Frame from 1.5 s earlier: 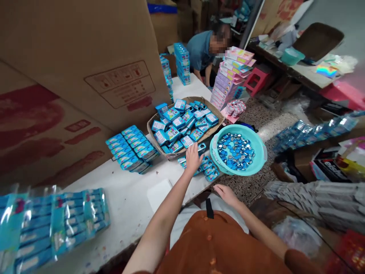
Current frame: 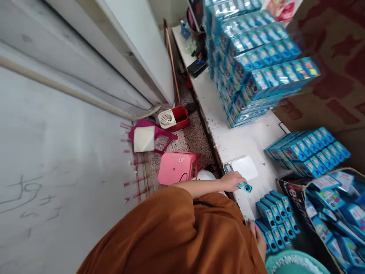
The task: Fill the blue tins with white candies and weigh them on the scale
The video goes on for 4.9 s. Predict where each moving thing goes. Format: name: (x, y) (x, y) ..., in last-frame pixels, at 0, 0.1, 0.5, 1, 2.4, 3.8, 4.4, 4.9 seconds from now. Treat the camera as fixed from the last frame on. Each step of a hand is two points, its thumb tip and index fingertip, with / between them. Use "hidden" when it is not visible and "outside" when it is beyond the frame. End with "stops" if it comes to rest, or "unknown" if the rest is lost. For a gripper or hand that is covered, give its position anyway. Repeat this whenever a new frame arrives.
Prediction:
blue candy tin: (245, 186) (243, 180) (245, 165) (248, 167) stops
teal basin of shiny blue lids: (297, 265) (297, 265) (297, 265) (297, 265) outside outside outside outside
left hand: (240, 189)/(246, 184) (238, 182)/(243, 177) (241, 167)/(247, 163) (243, 171)/(252, 161) (224, 161)/(226, 150) (228, 193)/(227, 185) (226, 192)/(223, 183) (226, 193)/(224, 186)

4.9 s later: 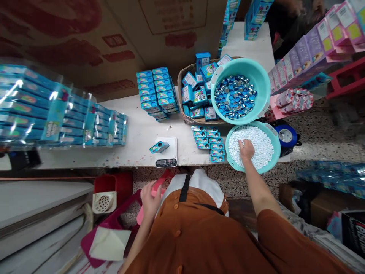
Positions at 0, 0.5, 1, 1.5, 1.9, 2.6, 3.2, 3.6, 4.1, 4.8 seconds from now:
handful of white candies: (244, 142) (218, 143) (187, 144) (184, 150) (171, 145) (156, 140) (156, 139) (159, 139) (161, 139) (156, 140)
left hand: (160, 187)/(157, 182) (155, 183)/(154, 178) (145, 171)/(145, 166) (144, 168)/(145, 164) (143, 165)/(145, 161) (139, 167)/(141, 163) stops

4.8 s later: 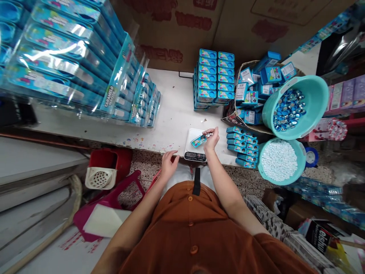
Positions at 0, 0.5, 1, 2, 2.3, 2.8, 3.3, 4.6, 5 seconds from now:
left hand: (178, 156)/(178, 152) (178, 155)/(177, 151) (177, 155)/(177, 152) (176, 156)/(176, 153) (172, 158)/(172, 155) (165, 165)/(165, 162) (166, 167)/(166, 164) (196, 170)/(193, 166) (200, 172)/(196, 168)
right hand: (218, 127)/(209, 133) (217, 130)/(206, 133) (213, 131)/(202, 133) (219, 133)/(214, 131) (215, 126)/(214, 125) (208, 112)/(208, 109) (207, 111)/(208, 108) (268, 162)/(268, 159) (268, 162)/(267, 158)

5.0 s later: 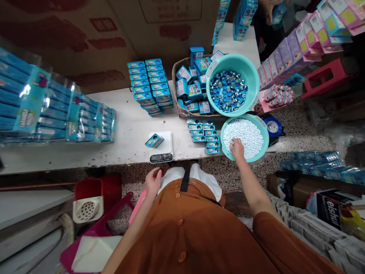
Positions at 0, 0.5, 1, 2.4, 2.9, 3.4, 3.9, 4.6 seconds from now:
handful of white candies: hidden (233, 142) (240, 142) (155, 137) stops
left hand: (160, 171)/(160, 168) (161, 173)/(160, 171) (157, 173)/(158, 170) (132, 175)/(135, 173) stops
right hand: (232, 143)/(231, 140) (233, 144)/(232, 141) (240, 142)/(239, 140) (151, 137)/(151, 137) stops

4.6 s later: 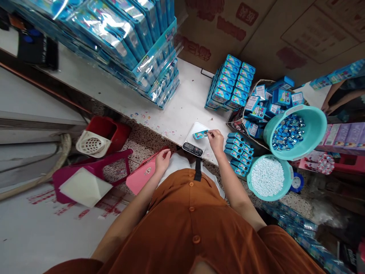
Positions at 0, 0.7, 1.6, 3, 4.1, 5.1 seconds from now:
left hand: (170, 152)/(170, 150) (168, 152)/(169, 150) (181, 154)/(181, 153) (176, 157)/(176, 155) (170, 155)/(170, 153) (204, 142)/(204, 129)
right hand: (208, 133)/(206, 133) (209, 133)/(209, 131) (256, 178)/(260, 178) (213, 136)/(211, 136) (215, 138)/(213, 138) (239, 170)/(234, 168)

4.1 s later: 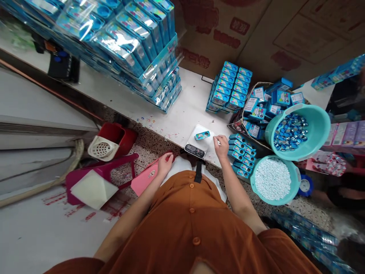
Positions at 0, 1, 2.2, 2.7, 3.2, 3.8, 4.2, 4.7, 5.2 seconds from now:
blue candy tin: (202, 135) (203, 136) (197, 112) stops
blue candy tin: hidden (238, 139) (238, 139) (238, 139) (229, 135) (201, 137) stops
left hand: (172, 155)/(173, 154) (205, 142)/(204, 130) (200, 116)/(203, 105) (235, 139)/(240, 136) (225, 138)/(229, 132) (200, 142)/(200, 132) (193, 149)/(192, 140) (193, 152)/(191, 145) (193, 152)/(192, 147)
right hand: (215, 138)/(213, 138) (240, 170)/(236, 168) (228, 181)/(224, 180) (242, 188)/(238, 187) (254, 189)/(250, 187) (261, 180)/(270, 184) (260, 178)/(261, 181) (279, 184)/(273, 186) (287, 192)/(289, 190)

